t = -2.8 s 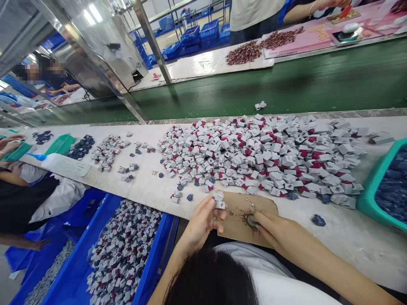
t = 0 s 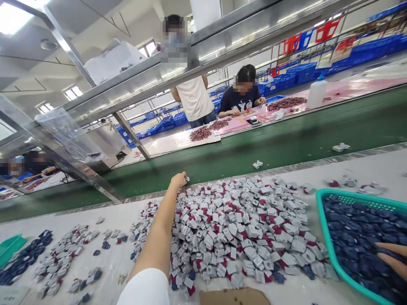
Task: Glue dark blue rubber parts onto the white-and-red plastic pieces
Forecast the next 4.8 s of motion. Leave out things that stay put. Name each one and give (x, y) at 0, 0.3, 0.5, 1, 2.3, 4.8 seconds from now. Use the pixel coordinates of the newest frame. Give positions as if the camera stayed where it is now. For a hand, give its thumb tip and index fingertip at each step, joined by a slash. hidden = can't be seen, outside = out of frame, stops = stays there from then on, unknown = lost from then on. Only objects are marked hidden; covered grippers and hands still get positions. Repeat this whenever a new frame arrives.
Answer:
white-and-red plastic piece: (186, 178) (186, 181) (170, 216) outside outside hidden
dark blue rubber part: hidden (309, 284) outside outside outside hidden
white-and-red plastic piece: (258, 164) (258, 164) (258, 164) (258, 164) (258, 164) (177, 176)
left hand: (194, 173)/(192, 170) (190, 184)/(188, 180) (174, 220)/(174, 221) outside outside (182, 182)/(178, 176)

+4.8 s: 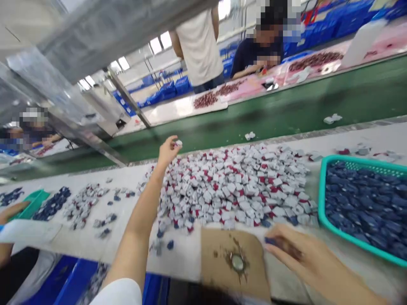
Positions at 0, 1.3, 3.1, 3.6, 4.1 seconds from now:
white-and-red plastic piece: (178, 143) (210, 264) hidden hidden hidden
dark blue rubber part: (272, 241) (225, 263) hidden hidden hidden
white-and-red plastic piece: (250, 136) (250, 136) (250, 136) (195, 139) (160, 207)
left hand: (183, 147)/(179, 141) (225, 280)/(213, 256) (185, 146)/(184, 140) (199, 146)/(196, 145) (172, 200)/(182, 187)
right hand: (268, 246)/(271, 248) (226, 269)/(226, 267) unknown

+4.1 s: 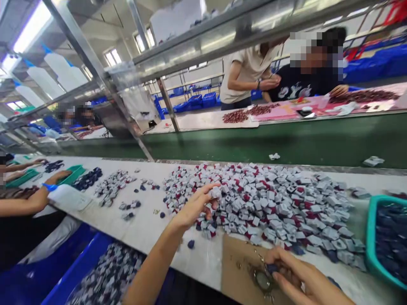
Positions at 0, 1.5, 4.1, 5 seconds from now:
white-and-red plastic piece: (216, 193) (243, 258) hidden hidden
dark blue rubber part: (272, 268) (260, 254) hidden hidden
white-and-red plastic piece: (274, 157) (274, 157) (274, 157) (191, 148)
left hand: (214, 194)/(221, 185) (254, 269)/(245, 251) (114, 228)/(105, 228) (204, 146)/(201, 149)
right hand: (271, 270)/(263, 268) (266, 257)/(264, 254) unknown

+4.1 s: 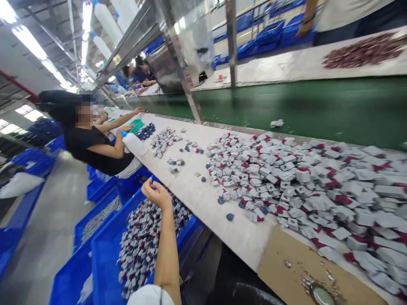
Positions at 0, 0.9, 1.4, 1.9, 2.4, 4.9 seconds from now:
white-and-red plastic piece: (277, 124) (269, 106) (215, 195) (267, 244) (281, 256) hidden
dark blue rubber part: hidden hidden outside (324, 295) (319, 290) hidden
left hand: (162, 178)/(156, 175) (276, 107)/(269, 112) (217, 188)/(219, 187) (272, 248)/(271, 236) (291, 270)/(281, 247) (272, 113)/(267, 111)

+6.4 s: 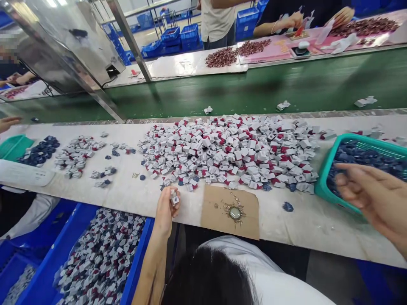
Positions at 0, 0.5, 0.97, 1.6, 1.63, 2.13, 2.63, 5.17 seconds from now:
white-and-red plastic piece: (174, 197) (203, 205) (210, 205) (225, 210) (225, 210) (229, 215) (227, 217) hidden
dark blue rubber part: (337, 172) (234, 214) (235, 214) (237, 208) (237, 208) (236, 214) (235, 213) hidden
left hand: (175, 189)/(178, 191) (206, 208)/(204, 197) (212, 209)/(207, 198) (229, 218)/(224, 206) (230, 218)/(224, 205) (228, 220)/(230, 213) (226, 220)/(228, 215) unknown
right hand: (343, 170)/(328, 169) (237, 216)/(236, 217) (238, 215)/(237, 217) (237, 211)/(234, 207) (237, 211)/(234, 207) (239, 217)/(246, 224) (235, 217)/(235, 220) unknown

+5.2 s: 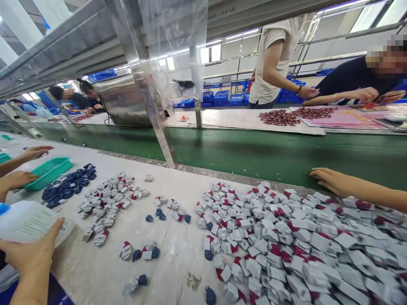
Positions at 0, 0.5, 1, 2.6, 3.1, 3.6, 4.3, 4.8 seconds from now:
white glue bottle with blue nozzle: hidden hidden hidden (76, 262) (115, 204) (119, 216) (130, 237) (130, 237)
white-and-red plastic piece: hidden (332, 185) (312, 182) hidden hidden hidden hidden hidden
white-and-red plastic piece: hidden hidden hidden (301, 174) (293, 174) (352, 174) hidden hidden

